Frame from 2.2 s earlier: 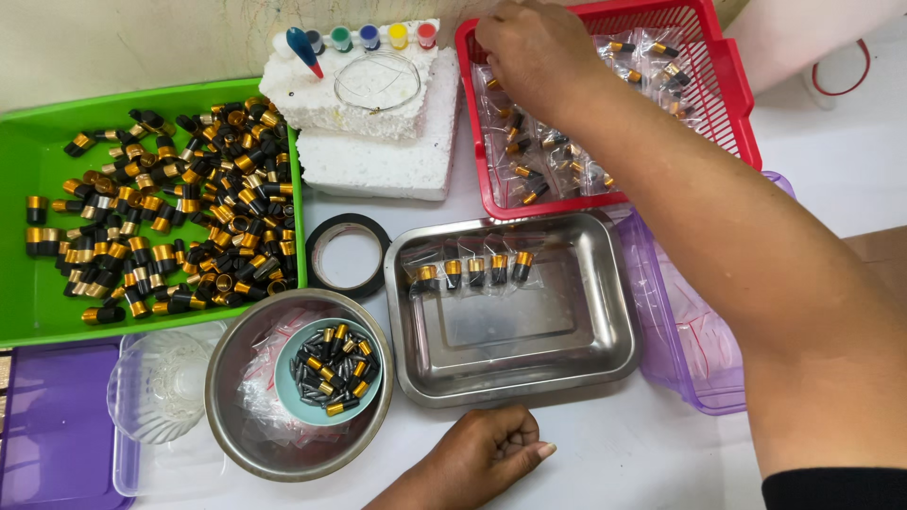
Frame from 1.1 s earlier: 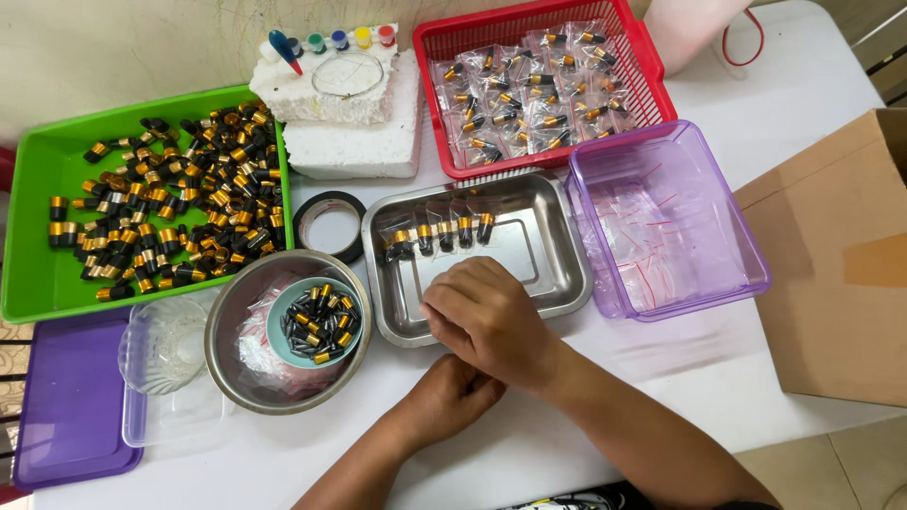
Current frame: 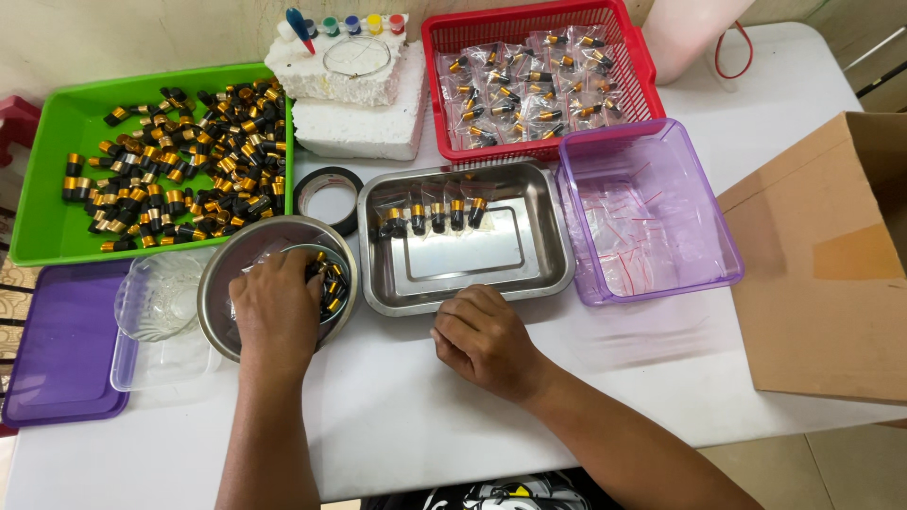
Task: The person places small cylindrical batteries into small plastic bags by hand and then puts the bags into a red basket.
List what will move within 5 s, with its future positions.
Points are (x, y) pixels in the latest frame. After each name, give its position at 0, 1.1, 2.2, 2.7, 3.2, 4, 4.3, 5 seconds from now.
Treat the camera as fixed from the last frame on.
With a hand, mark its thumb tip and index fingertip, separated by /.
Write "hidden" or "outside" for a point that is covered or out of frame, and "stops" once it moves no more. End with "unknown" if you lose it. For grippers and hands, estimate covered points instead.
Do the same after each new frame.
black and gold cylindrical battery: hidden (312, 279) (413, 321) (421, 311) stops
small clear zip bag: hidden hidden hidden hidden hidden hidden (617, 214) (659, 143)
left hand: (318, 277)/(308, 265) (271, 271)/(288, 239) (429, 317)/(420, 312) (436, 309)/(440, 293) (427, 315)/(441, 303) (432, 318)/(447, 308) (433, 318)/(448, 308) (441, 319)/(444, 305)
right hand: (432, 332)/(439, 332) (431, 327)/(439, 330) (431, 323)/(437, 323) (437, 321)/(444, 322) (601, 197)/(613, 194) (617, 235)/(618, 236) (625, 218)/(622, 213) (688, 150)/(679, 138)

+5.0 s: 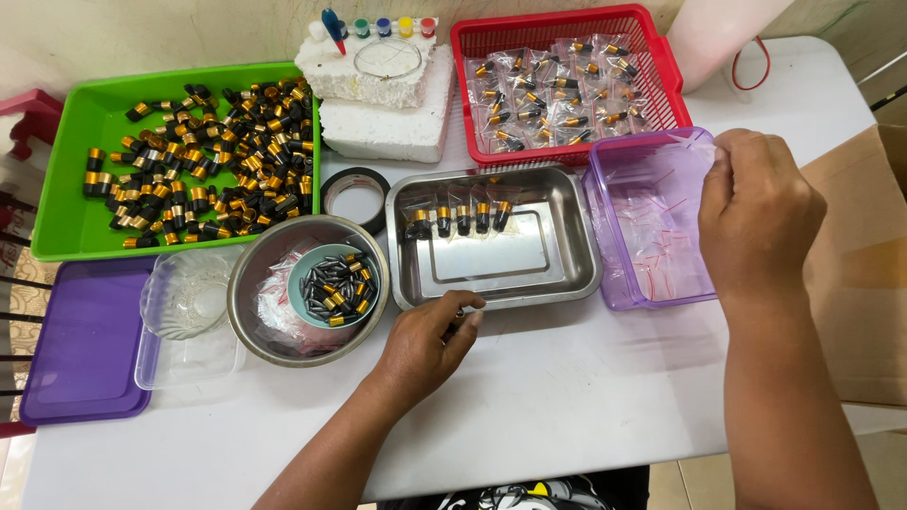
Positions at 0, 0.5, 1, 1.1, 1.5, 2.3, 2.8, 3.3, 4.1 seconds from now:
black and gold cylindrical battery: (458, 317) (450, 296) (441, 271) (443, 270) (462, 271) (470, 274) (470, 274) (479, 273) (493, 273)
small clear zip bag: (699, 150) (532, 208) (478, 256) (480, 264) (486, 269) (484, 282) (481, 286) (478, 284) (472, 280)
left hand: (475, 319)/(477, 306) (440, 272)/(461, 284) (447, 266)/(468, 264) (452, 268)/(472, 267) (475, 271)/(488, 268) (486, 273)/(493, 278) (472, 272)/(488, 303) (481, 265)/(499, 302) (474, 267)/(486, 284)
right hand: (729, 158)/(719, 146) (557, 211)/(549, 202) (499, 259)/(494, 243) (495, 261)/(491, 254) (496, 263)/(489, 254) (494, 267)/(482, 261) (492, 291)/(472, 263) (482, 296)/(470, 263) (496, 281)/(505, 278)

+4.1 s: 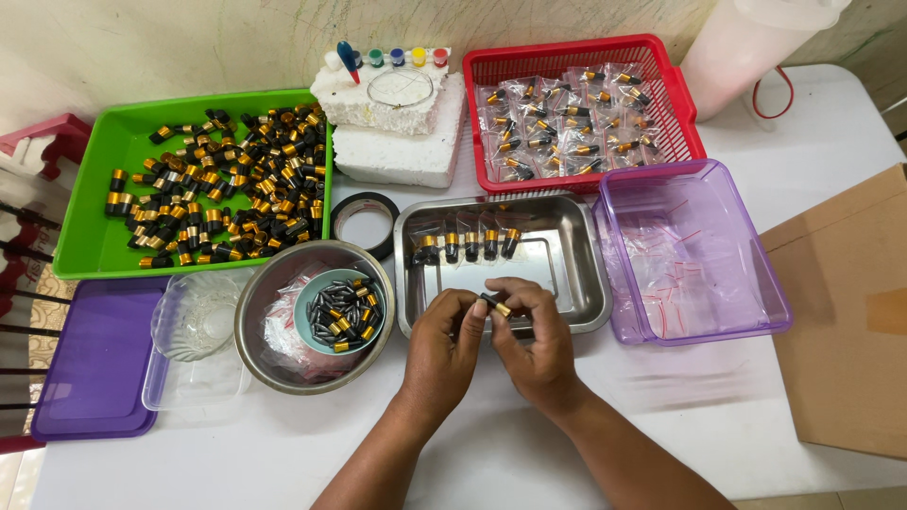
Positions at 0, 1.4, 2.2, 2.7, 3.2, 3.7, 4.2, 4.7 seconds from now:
black and gold cylindrical battery: (496, 305) (515, 317) (520, 321) (524, 321) (533, 320) (528, 326) (522, 327) (515, 339)
small clear zip bag: (475, 312) (471, 309) (482, 313) (487, 313) (490, 311) (492, 311) (497, 314) (494, 321)
left hand: (477, 298)/(489, 315) (486, 307)/(482, 300) (488, 309)/(482, 312) (481, 300)/(489, 304) (484, 308)/(475, 296) (486, 308)/(492, 298) (488, 313)/(501, 304) (485, 310)/(500, 315)
right hand: (499, 314)/(508, 310) (498, 307)/(486, 312) (496, 314)/(486, 319) (507, 312)/(491, 315) (513, 313)/(506, 315) (506, 320)/(507, 299) (500, 324)/(496, 305) (490, 331)/(490, 310)

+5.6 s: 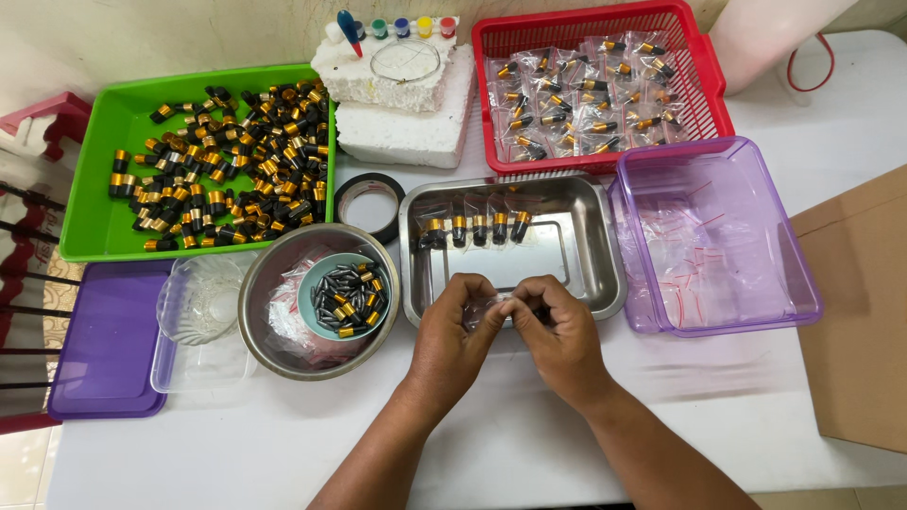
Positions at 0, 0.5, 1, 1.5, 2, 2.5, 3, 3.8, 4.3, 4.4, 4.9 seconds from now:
black and gold cylindrical battery: (539, 311) (547, 302) (527, 290) (522, 298) (520, 287) (528, 283) (514, 292) (503, 298) stops
small clear zip bag: (489, 306) (496, 295) (477, 289) (484, 298) (486, 293) (496, 297) (492, 300) (496, 303) (501, 300) (503, 301) (509, 300)
left hand: (507, 303)/(495, 296) (488, 287)/(499, 301) (454, 280)/(481, 295) (504, 301)/(490, 283) (491, 294)/(497, 291) (510, 299)/(509, 284) (513, 301)/(512, 293) (500, 293)/(514, 302) (503, 295)/(507, 291) (510, 299)/(509, 297) (501, 295)/(506, 295)
right hand: (508, 301)/(509, 306) (534, 294)/(531, 273) (527, 300)/(517, 266) (514, 298)/(505, 283) (539, 299)/(536, 283) (545, 296)/(540, 278) (528, 298)/(517, 279) (517, 305)/(513, 293) (525, 297)/(523, 295) (529, 292)/(524, 294) (515, 300)/(518, 305)

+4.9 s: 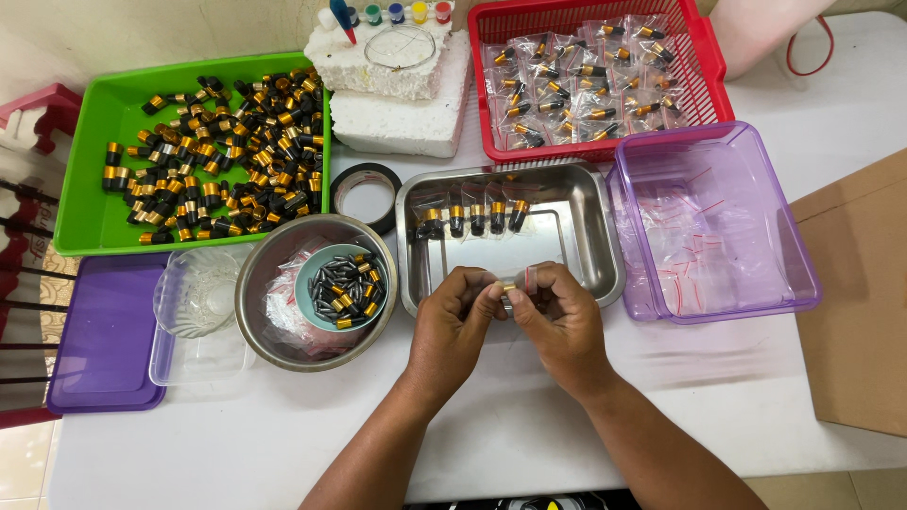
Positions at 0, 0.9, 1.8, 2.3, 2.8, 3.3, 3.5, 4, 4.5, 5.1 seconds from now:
black and gold cylindrical battery: (505, 289) (496, 292) (489, 293) (491, 295) (503, 310) (508, 312) (508, 314) (508, 313) (509, 317) (508, 323)
small clear zip bag: (506, 289) (501, 290) (499, 291) (501, 291) (506, 297) (508, 303) (505, 303) (505, 303) (506, 307) (508, 310)
right hand: (512, 290)/(515, 295) (517, 288)/(502, 292) (529, 280)/(520, 279) (521, 284)/(516, 291) (528, 285)/(512, 301) (520, 289)/(508, 309) (519, 289)/(509, 305) (517, 293)/(515, 296) (517, 295)/(512, 299) (521, 287)/(509, 303)

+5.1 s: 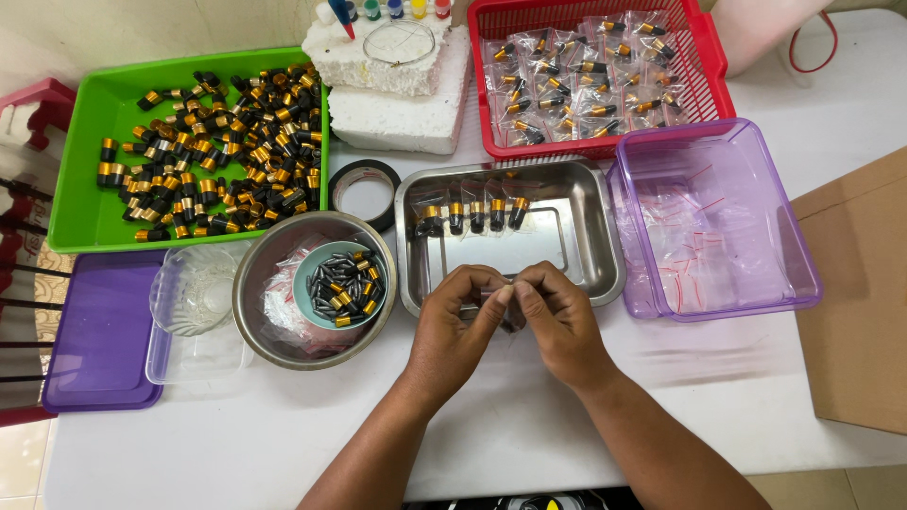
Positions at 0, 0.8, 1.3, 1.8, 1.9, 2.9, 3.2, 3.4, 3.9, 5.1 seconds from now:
black and gold cylindrical battery: (509, 320) (507, 325) (508, 326) (507, 327) (508, 327) (505, 329) (504, 332) (505, 329) (502, 332) (513, 338)
right hand: (522, 284)/(510, 300) (514, 294)/(513, 313) (518, 294)/(515, 315) (519, 292)/(509, 313) (519, 292)/(510, 314) (517, 293)/(511, 318) stops

